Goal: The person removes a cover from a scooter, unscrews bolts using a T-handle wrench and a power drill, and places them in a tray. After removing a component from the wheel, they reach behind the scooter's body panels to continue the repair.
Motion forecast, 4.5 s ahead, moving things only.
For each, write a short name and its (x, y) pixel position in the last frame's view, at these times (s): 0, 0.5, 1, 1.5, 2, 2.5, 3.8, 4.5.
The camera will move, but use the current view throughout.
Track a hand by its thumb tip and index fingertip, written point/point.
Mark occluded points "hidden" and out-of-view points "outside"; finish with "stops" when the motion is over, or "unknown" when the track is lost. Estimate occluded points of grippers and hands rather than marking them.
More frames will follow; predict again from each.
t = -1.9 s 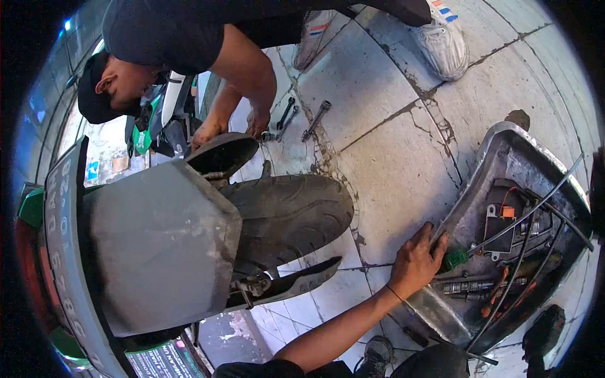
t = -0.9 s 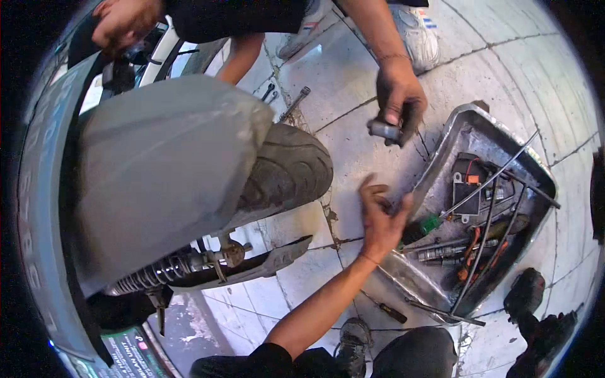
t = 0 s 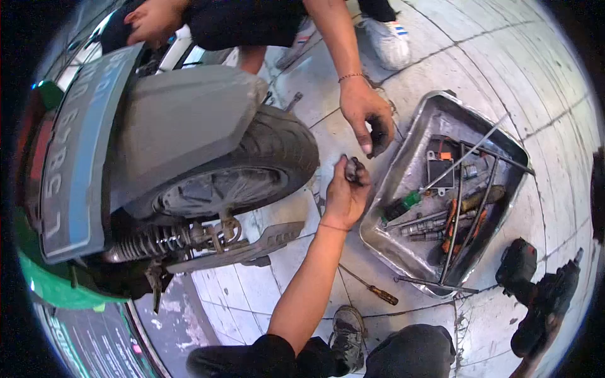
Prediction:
short steel socket: (353, 171) (333, 211) (329, 219) (325, 218) (334, 219) (344, 201) hidden (343, 221)
left hand: (341, 155)/(352, 161) (327, 196)/(337, 192) (322, 205)/(333, 201) (321, 205)/(330, 200) (332, 204)/(340, 197) (343, 187)/(347, 177) (340, 202)/(345, 194) (339, 207)/(347, 198)
right hand: (549, 323)/(556, 294) (550, 315)/(554, 279) (559, 293)/(556, 277) (549, 315)/(552, 285) (556, 306)/(555, 293) (555, 310)/(552, 298) (555, 313)/(567, 271) (560, 306)/(553, 294)

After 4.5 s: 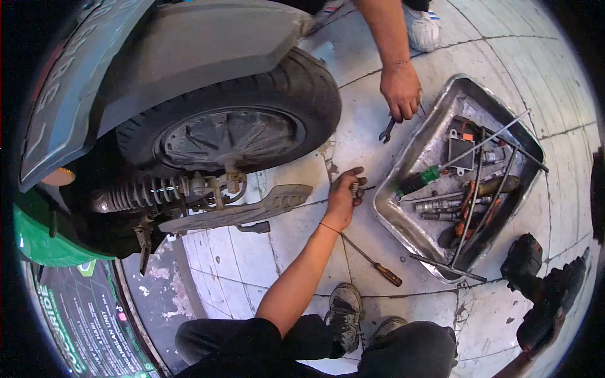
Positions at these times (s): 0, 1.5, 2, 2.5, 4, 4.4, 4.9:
black cordless impact drill: (546, 295) (382, 345) (278, 314) (285, 320) (274, 274) (233, 249) (225, 245)
short steel socket: (355, 190) (234, 284) (213, 267) (246, 278) (239, 209) (204, 199) (201, 197)
black open-end wrench: hidden hidden (198, 251) (228, 251) (219, 247) (178, 233) hidden
left hand: (354, 174)/(361, 167) (222, 271)/(223, 264) (210, 262)/(204, 254) (251, 287)/(236, 270) (234, 248)/(214, 238) (174, 242)/(187, 243) (170, 177)/(158, 156)
right hand: (559, 310)/(553, 297) (373, 356)/(374, 338) (273, 329)/(274, 303) (283, 340)/(282, 320) (263, 268)/(270, 251) (238, 253)/(235, 239) (232, 254)/(232, 235)

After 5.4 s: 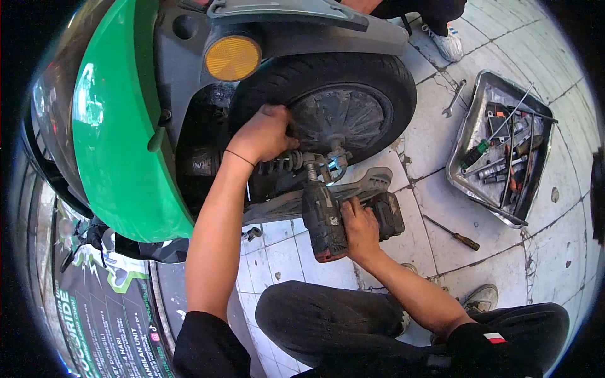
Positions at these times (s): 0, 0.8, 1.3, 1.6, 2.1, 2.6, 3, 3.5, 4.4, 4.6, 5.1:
black cordless impact drill: (331, 219) (330, 220) (324, 218) (330, 216) (325, 224) (333, 229) (375, 254) (385, 264) (385, 264) (385, 264) (390, 252)
short steel socket: (311, 171) (311, 170) (311, 169) (316, 167) (314, 171) (317, 174) (362, 227) (364, 238) (364, 238) (366, 235) (370, 228)
black open-end wrench: hidden hidden hidden hidden hidden hidden hidden hidden (414, 166) (431, 171) (425, 147)
left hand: (294, 140)/(283, 123) (328, 134)/(308, 132) (322, 130)/(311, 131) (319, 126)/(306, 128) (322, 128)/(312, 128) (321, 127)/(310, 123) (324, 127)/(311, 123) (312, 145)/(311, 130) (392, 193)/(391, 176) (395, 237)/(394, 213) (407, 270)/(384, 235)
right hand: (342, 223)/(343, 202) (339, 224)/(342, 202) (351, 198)/(324, 201) (344, 204)/(332, 194) (357, 203)/(331, 199) (344, 217)/(343, 208) (393, 247)/(384, 229) (305, 180)/(323, 171) (398, 160)/(376, 164) (426, 174)/(416, 179) (413, 198)/(419, 174)

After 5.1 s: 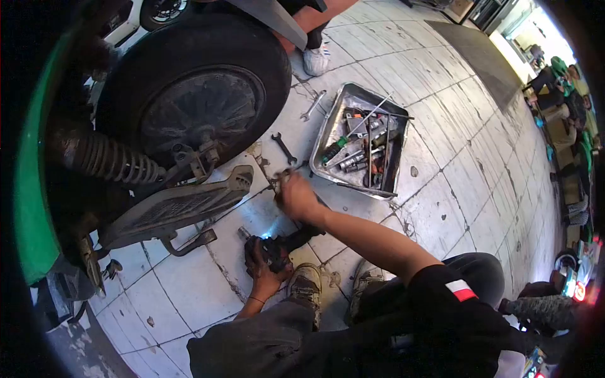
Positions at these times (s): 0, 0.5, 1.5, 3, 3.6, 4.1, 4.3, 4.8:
black cordless impact drill: (272, 251) (297, 235) (344, 225) (350, 223) (352, 222) (352, 223) (352, 223) (379, 222)
short steel socket: (243, 232) (280, 204) (331, 194) (331, 192) (332, 192) (332, 191) (332, 192) (351, 201)
left hand: (293, 267)/(256, 239) (301, 249)/(277, 220) (208, 255)/(202, 232) (268, 312)/(254, 270) (261, 324)/(249, 281) (254, 331)/(248, 286) (254, 331)/(247, 287) (257, 335)/(244, 291)
right hand: (280, 194)/(283, 172) (315, 246)/(307, 217) (352, 235)/(350, 219) (362, 219)/(358, 208) (356, 227)/(360, 211) (361, 241)/(348, 204) (361, 239)/(348, 204) (389, 226)/(374, 204)

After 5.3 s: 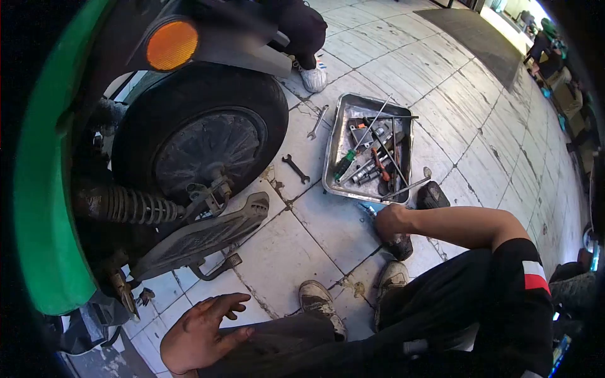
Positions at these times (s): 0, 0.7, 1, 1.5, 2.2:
black cordless impact drill: (401, 238) (384, 214) (384, 214) (384, 214) hidden
silver combination wrench: (318, 122) (318, 122) (322, 112) (304, 122) (151, 193)
left hand: (253, 334)/(245, 296) (261, 282)/(257, 259) (250, 313)/(244, 297) (262, 301)/(245, 274) (134, 240)/(99, 226)
right hand: (389, 232)/(390, 231) (314, 145)/(311, 138) (309, 123)/(315, 111) (305, 130)/(315, 120) (181, 186)/(170, 176)

